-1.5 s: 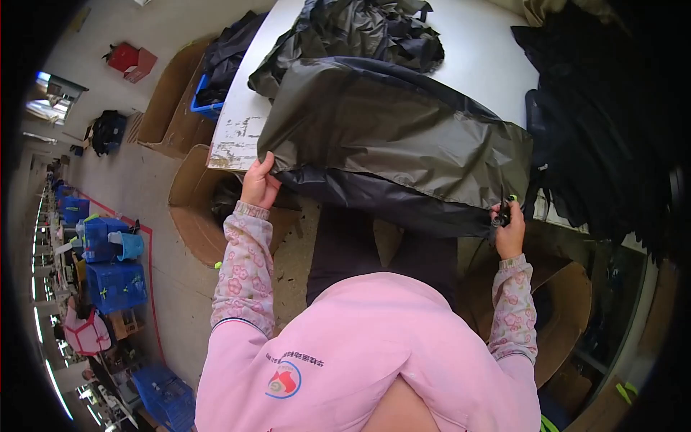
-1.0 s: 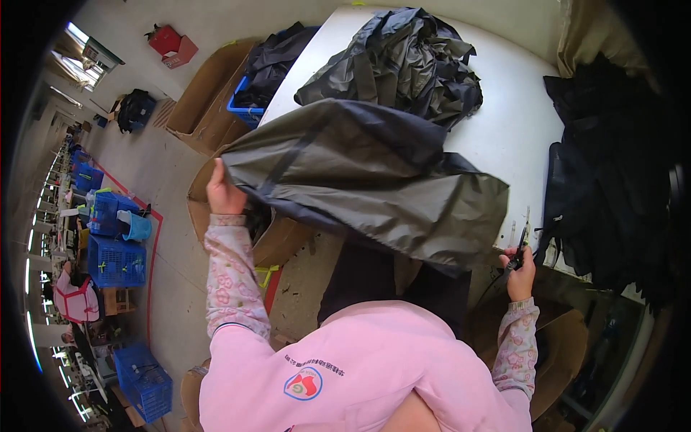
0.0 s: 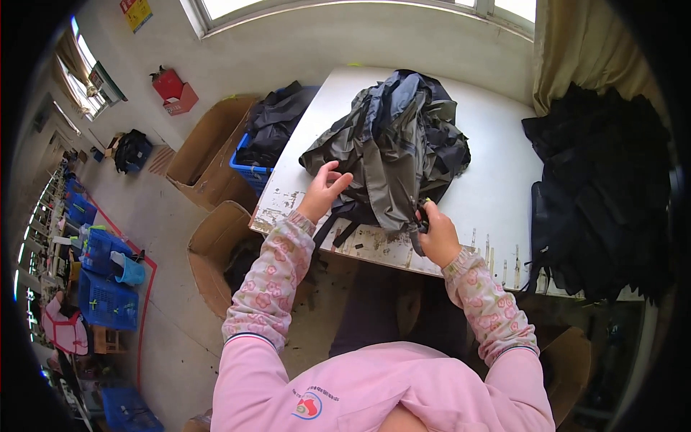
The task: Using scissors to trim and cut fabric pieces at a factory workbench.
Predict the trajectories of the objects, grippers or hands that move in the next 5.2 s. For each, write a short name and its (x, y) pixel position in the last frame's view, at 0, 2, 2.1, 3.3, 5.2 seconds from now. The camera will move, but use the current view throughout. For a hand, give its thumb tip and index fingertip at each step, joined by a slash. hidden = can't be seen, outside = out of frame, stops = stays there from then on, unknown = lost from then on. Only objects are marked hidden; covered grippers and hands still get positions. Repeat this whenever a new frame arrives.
black scissors: (419, 224) (533, 267) (526, 272) (498, 269) (439, 267)
olive and black fabric piece: (387, 173) (438, 296) (439, 296) (429, 300) (414, 310)
left hand: (349, 177)/(338, 165) (345, 218)/(345, 206) (372, 237)/(372, 226) (349, 261)/(348, 252) (397, 281)/(394, 274)
right hand: (419, 229)/(422, 217) (523, 289)/(533, 278) (516, 291)/(525, 280) (507, 287)/(509, 275) (444, 290)/(461, 270)

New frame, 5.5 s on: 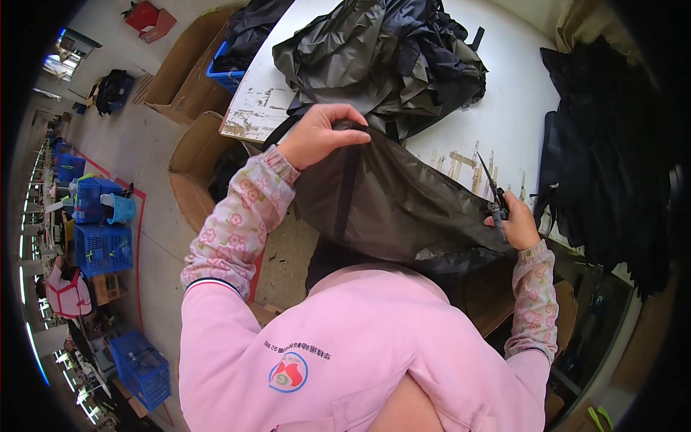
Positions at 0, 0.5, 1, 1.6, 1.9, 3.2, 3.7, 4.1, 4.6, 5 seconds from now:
black scissors: (496, 194) (528, 194) (469, 232) (466, 222) (490, 209) (482, 193) (501, 233) (505, 223) (461, 187) (497, 199)
olive and black fabric piece: (399, 205) (412, 154) (394, 152) (374, 137) (231, 172) (232, 184) stops
olive and black fabric piece: hidden hidden hidden hidden hidden (410, 167) (422, 184) (407, 180) (393, 182) (380, 200)
left hand: (368, 141)/(365, 132) (379, 46)/(370, 27) (270, 161)/(278, 166) (254, 143)/(270, 125) (102, 178)/(106, 160) (408, 267)/(414, 251) (348, 154)/(348, 142) (297, 123)/(289, 118) (298, 178)/(307, 168) (273, 135)/(263, 123)
right hand: (491, 219)/(504, 206) (515, 210)/(527, 204) (467, 241)/(474, 228) (453, 225)/(464, 218) (468, 216)/(481, 210) (448, 214)/(462, 205) (485, 236)/(504, 233) (482, 237)/(495, 228) (465, 199)/(466, 182) (481, 214)/(494, 204)

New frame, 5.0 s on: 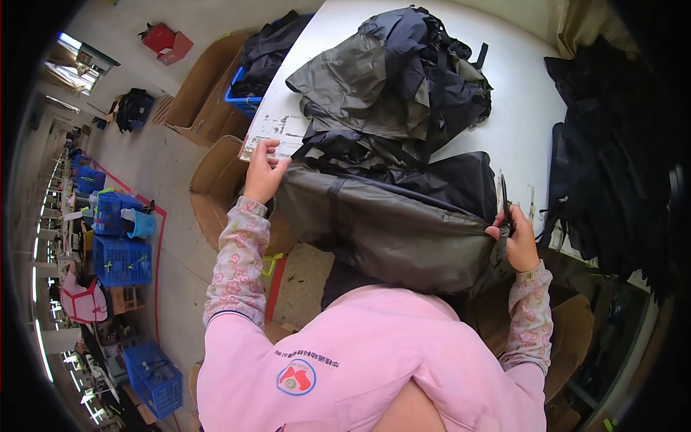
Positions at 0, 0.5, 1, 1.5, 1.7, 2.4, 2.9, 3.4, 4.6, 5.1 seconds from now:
black scissors: (505, 216) (498, 229) (499, 232) (507, 233) (494, 220) (421, 222) (426, 229) (441, 226) (493, 227) (503, 257)
olive and black fabric piece: (391, 221) (412, 232) (416, 240) (418, 236) (410, 239) (401, 249) (403, 253) (405, 251) (433, 258) (438, 263)
left hand: (288, 159)/(278, 148) (350, 226)/(348, 201) (354, 240)/(351, 228) (357, 235)/(354, 222) (363, 230)/(361, 215) (376, 234)/(380, 221) (378, 236)/(382, 224) (377, 237)/(381, 226) (460, 257)/(463, 242) (460, 261)/(456, 252)
right hand: (490, 232)/(502, 221) (489, 241)/(497, 231) (488, 243)/(498, 232) (497, 240)/(508, 228) (487, 237)/(503, 217) (431, 250)/(445, 216) (432, 261)/(448, 228) (442, 258)/(457, 231) (473, 248)/(481, 238) (514, 279)/(526, 260)

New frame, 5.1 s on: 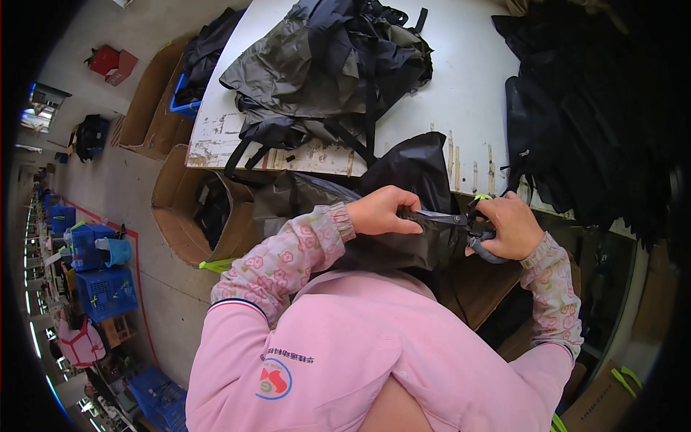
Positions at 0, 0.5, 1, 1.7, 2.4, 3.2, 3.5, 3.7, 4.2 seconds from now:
black scissors: (464, 221) (464, 225) (450, 216) (515, 132) (458, 214) (459, 218) (451, 140) (387, 97) (511, 116)
olive and black fabric piece: (394, 238) (394, 242) (374, 224) (372, 183) (361, 167) (326, 168) (170, 192) (169, 195) (209, 202)
left hand: (417, 232)/(411, 223) (417, 237)/(411, 230) (390, 196)/(390, 177) (248, 187)/(255, 191) (243, 154)/(258, 147) (178, 162)/(191, 153) (57, 211)/(64, 206) (106, 178)/(113, 178) (242, 115)/(227, 98)
right hand: (480, 243)/(490, 221) (474, 252)/(491, 228) (444, 233)/(450, 218) (504, 132)/(512, 128) (444, 224)/(456, 209) (442, 223)/(456, 215) (425, 152)/(442, 145) (367, 100)/(390, 92) (464, 145)/(480, 127)

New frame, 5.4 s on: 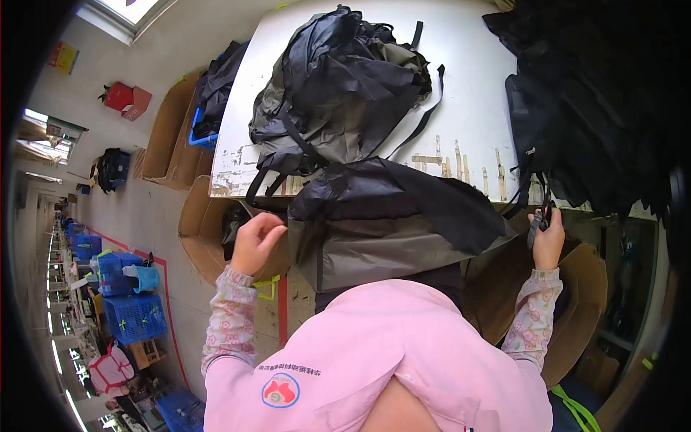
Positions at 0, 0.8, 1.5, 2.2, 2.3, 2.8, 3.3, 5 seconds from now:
black scissors: (543, 213) (462, 213) (521, 148) (459, 205) (460, 210) (464, 236) (462, 237) (473, 209)
olive and black fabric piece: (391, 221) (373, 220) (398, 209) (403, 216) (392, 209) (384, 214) (382, 215) (390, 230)
left hand: (285, 231)/(281, 228) (316, 225)/(314, 216) (306, 203)/(300, 194) (389, 234)/(389, 210) (415, 242)/(416, 223) (419, 244)/(418, 237) (420, 245)/(419, 240) (328, 224)/(324, 214)
right hand: (535, 217)/(544, 216) (447, 217)/(463, 205) (515, 159)/(526, 151) (445, 224)/(455, 216) (444, 229)/(457, 219) (468, 263)/(486, 236) (465, 263)/(482, 237) (475, 221)/(480, 208)

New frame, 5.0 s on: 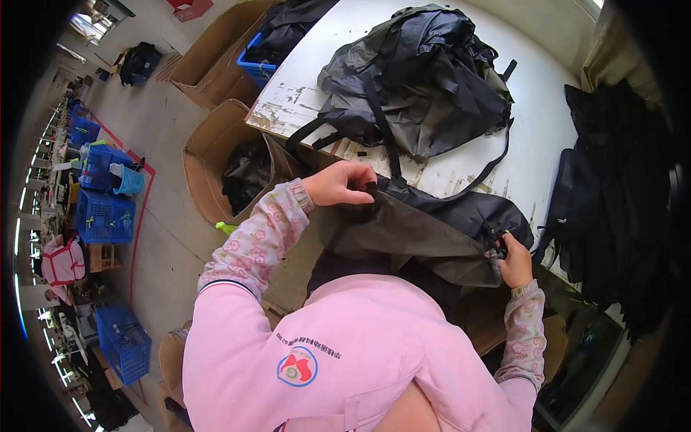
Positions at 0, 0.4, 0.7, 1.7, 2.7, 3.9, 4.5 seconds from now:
black scissors: (497, 244) (443, 223) (441, 225) (484, 228) (527, 228) (433, 73) (541, 172)
olive and black fabric piece: (426, 232) (401, 239) (397, 241) (414, 234) (455, 151) (213, 155) (233, 164)
olive and black fabric piece: hidden hidden hidden hidden hidden (403, 64) (427, 73)
left hand: (370, 202)/(369, 191) (386, 218)/(387, 202) (387, 224)/(391, 203) (390, 196)/(402, 175) (392, 199)/(427, 174) (198, 132)/(195, 128) (356, 107)/(345, 85)
right hand: (494, 255)/(503, 246) (443, 254)/(468, 229) (441, 256)/(464, 230) (473, 252)/(490, 234) (513, 228)/(525, 226) (413, 76)/(438, 77) (500, 175)/(518, 172)

